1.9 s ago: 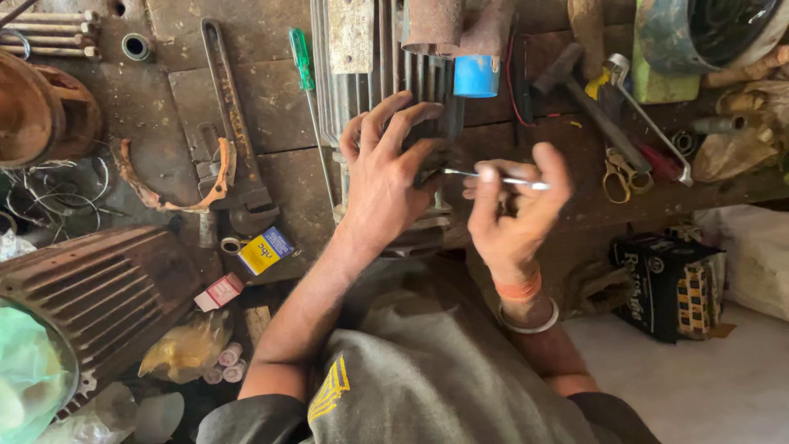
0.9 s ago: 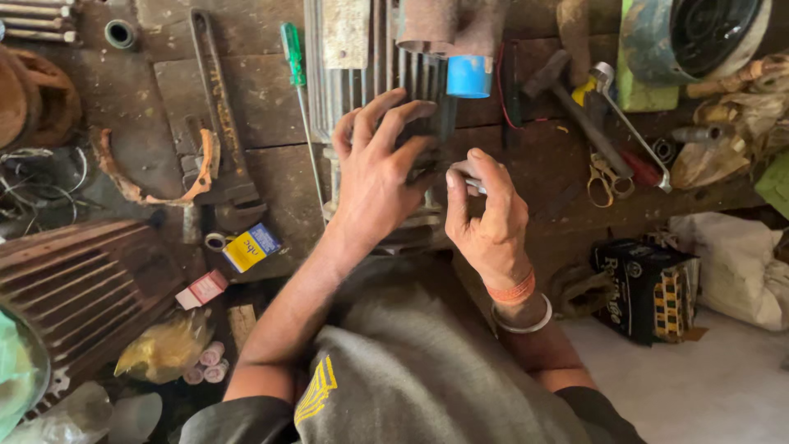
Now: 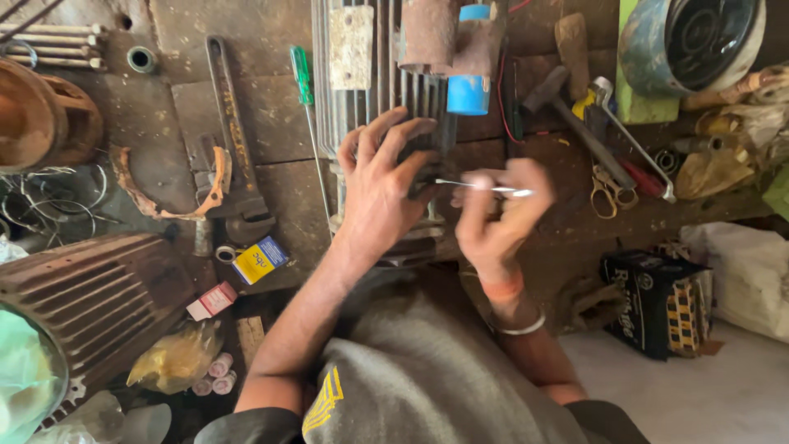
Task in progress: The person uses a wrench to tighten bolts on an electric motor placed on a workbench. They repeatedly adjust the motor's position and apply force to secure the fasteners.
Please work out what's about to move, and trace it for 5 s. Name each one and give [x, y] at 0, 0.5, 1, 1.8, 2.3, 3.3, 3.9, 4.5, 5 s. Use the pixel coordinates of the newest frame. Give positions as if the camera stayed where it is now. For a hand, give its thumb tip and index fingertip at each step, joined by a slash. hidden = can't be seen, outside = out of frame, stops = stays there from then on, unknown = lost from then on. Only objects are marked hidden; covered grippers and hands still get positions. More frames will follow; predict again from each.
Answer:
small silver wrench: [485, 187] [492, 190] [464, 180] [489, 173] [484, 187] [485, 193] [514, 184] [477, 173] [483, 194]
right hand: [482, 184]/[512, 168] [488, 182]/[529, 163] [482, 165]/[479, 150] [496, 171]/[517, 148] [476, 182]/[515, 156] [466, 184]/[495, 161] [530, 186]/[554, 169] [490, 159]/[497, 141] [470, 187]/[505, 166]

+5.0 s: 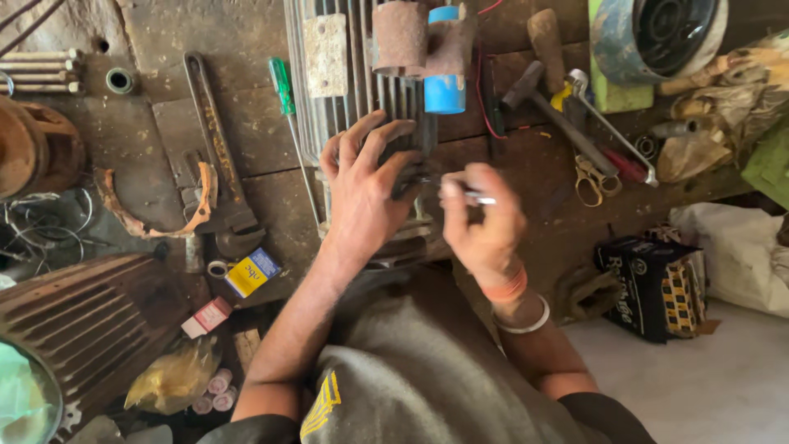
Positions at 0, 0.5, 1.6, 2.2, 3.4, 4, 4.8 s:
small silver wrench: [461, 191] [449, 183] [483, 178] hidden [479, 176] [478, 192] [485, 190]
left hand: [415, 192]/[415, 160] [424, 198]/[423, 165] [425, 194]/[420, 161] [419, 197]/[419, 166] [425, 194]/[426, 166] [430, 202]/[424, 168] [426, 200]/[425, 169]
right hand: [449, 185]/[479, 162] [468, 165]/[461, 159] [491, 182]/[502, 169] [431, 195]/[435, 177] [461, 180]/[489, 148] [475, 184]/[508, 157] [486, 186]/[514, 166]

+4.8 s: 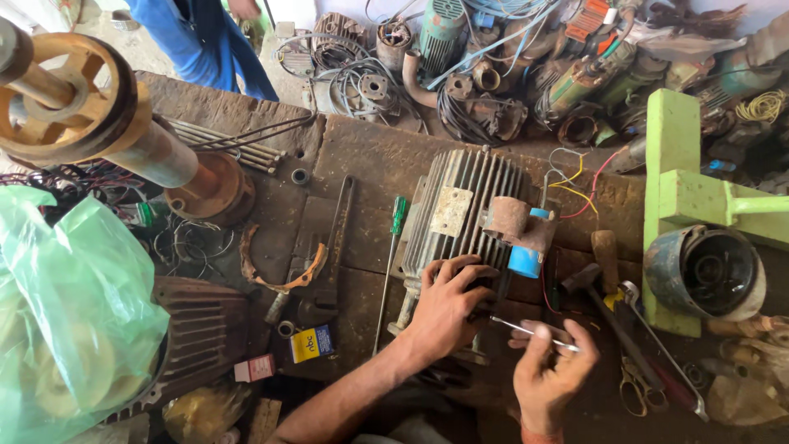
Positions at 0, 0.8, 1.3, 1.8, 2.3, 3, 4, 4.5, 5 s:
small silver wrench: [535, 334] [511, 324] [535, 333] [556, 341] [540, 323] [541, 328] [539, 327] [555, 372] [528, 367]
left hand: [484, 324]/[491, 298] [485, 320]/[501, 297] [488, 315]/[502, 295] [498, 325]/[502, 298] [498, 324]/[503, 299] [497, 324]/[504, 298] [497, 322]/[503, 296] [423, 319]/[412, 300] [431, 342]/[419, 314]
right hand: [537, 331]/[564, 323] [509, 326]/[515, 304] [504, 324]/[518, 306] [575, 347]/[583, 340] [557, 314]/[556, 311] [555, 327]/[566, 317] [560, 324]/[575, 316] [576, 349]/[576, 335] [542, 352]/[546, 330]

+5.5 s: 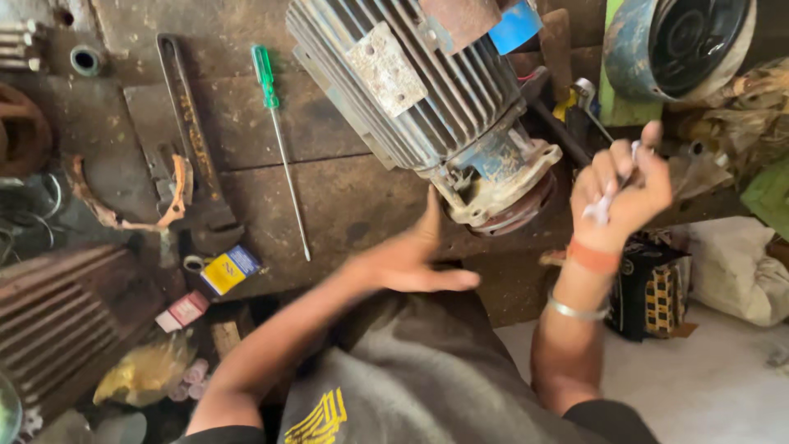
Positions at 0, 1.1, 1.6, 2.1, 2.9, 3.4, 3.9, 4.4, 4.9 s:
ribbed electric motor: [425, 86] [381, 108] [407, 155] [426, 147] [426, 147] [432, 148] [432, 139] [428, 141] [428, 144]
small silver wrench: [614, 185] [517, 240] [546, 243] [492, 299] hidden hidden [449, 231] [438, 228] [445, 238]
left hand: [472, 277]/[438, 181] [228, 88]/[244, 51] [270, 203]/[279, 170] [447, 259]/[446, 266] [359, 151]/[352, 129] [401, 139]/[397, 128] [395, 132]/[393, 123] stops
right hand: [645, 153]/[652, 127] [522, 174]/[489, 164] [598, 204]/[609, 183] [493, 299]/[501, 297] [445, 211]/[445, 207] [444, 210]/[436, 211] [458, 217]/[455, 203] [448, 206]/[443, 206] [448, 213]/[444, 206]

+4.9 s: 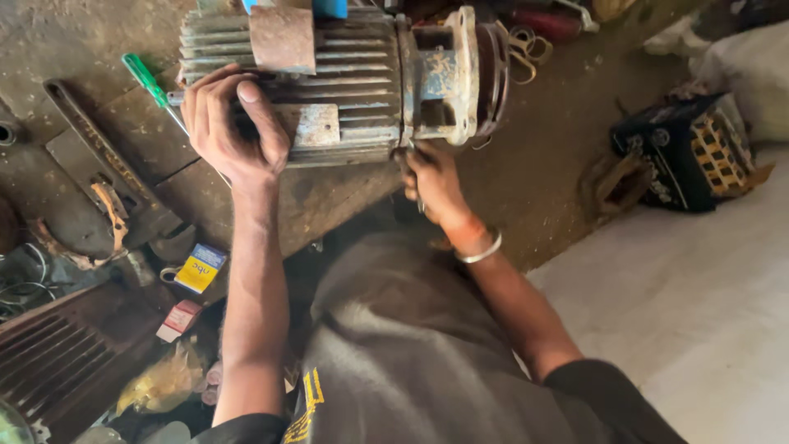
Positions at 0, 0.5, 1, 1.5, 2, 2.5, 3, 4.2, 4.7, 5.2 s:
ribbed electric motor: [339, 89] [338, 82] [340, 76] [339, 80] [343, 80] [343, 79] [342, 77] hidden hidden [363, 96]
small silver wrench: [417, 179] [412, 165] [418, 157] [414, 182] [414, 162] [421, 166] [412, 179] [435, 155] [423, 163] [425, 156]
right hand: [408, 152]/[404, 148] [404, 149]/[406, 136] [410, 155]/[410, 133] [407, 149]/[406, 138] [403, 147]/[404, 135] [413, 156]/[415, 135] [406, 149]/[404, 141] [428, 140]/[428, 125] [420, 129]/[422, 113] [416, 145]/[420, 132]

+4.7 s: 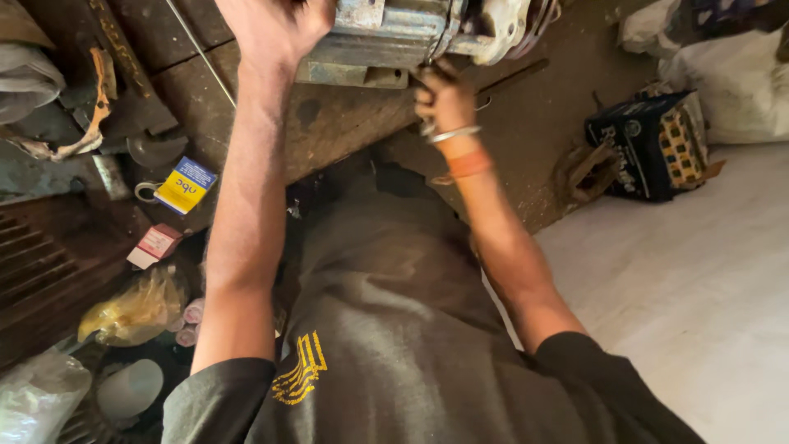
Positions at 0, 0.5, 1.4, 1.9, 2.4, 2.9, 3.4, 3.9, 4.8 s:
ribbed electric motor: hidden [386, 6] outside outside [377, 3] [400, 1] outside [420, 6] [417, 7]
small silver wrench: [429, 109] [432, 101] [430, 121] [417, 133] [411, 118] [395, 146] [419, 133] [416, 131] [416, 126]
right hand: [431, 69]/[434, 54] [424, 89]/[430, 75] [431, 97]/[428, 89] [410, 109]/[416, 89] [404, 108]/[412, 81] [396, 133]/[403, 119] [422, 115]/[417, 123] [421, 119]/[424, 106] [418, 119]/[422, 101]

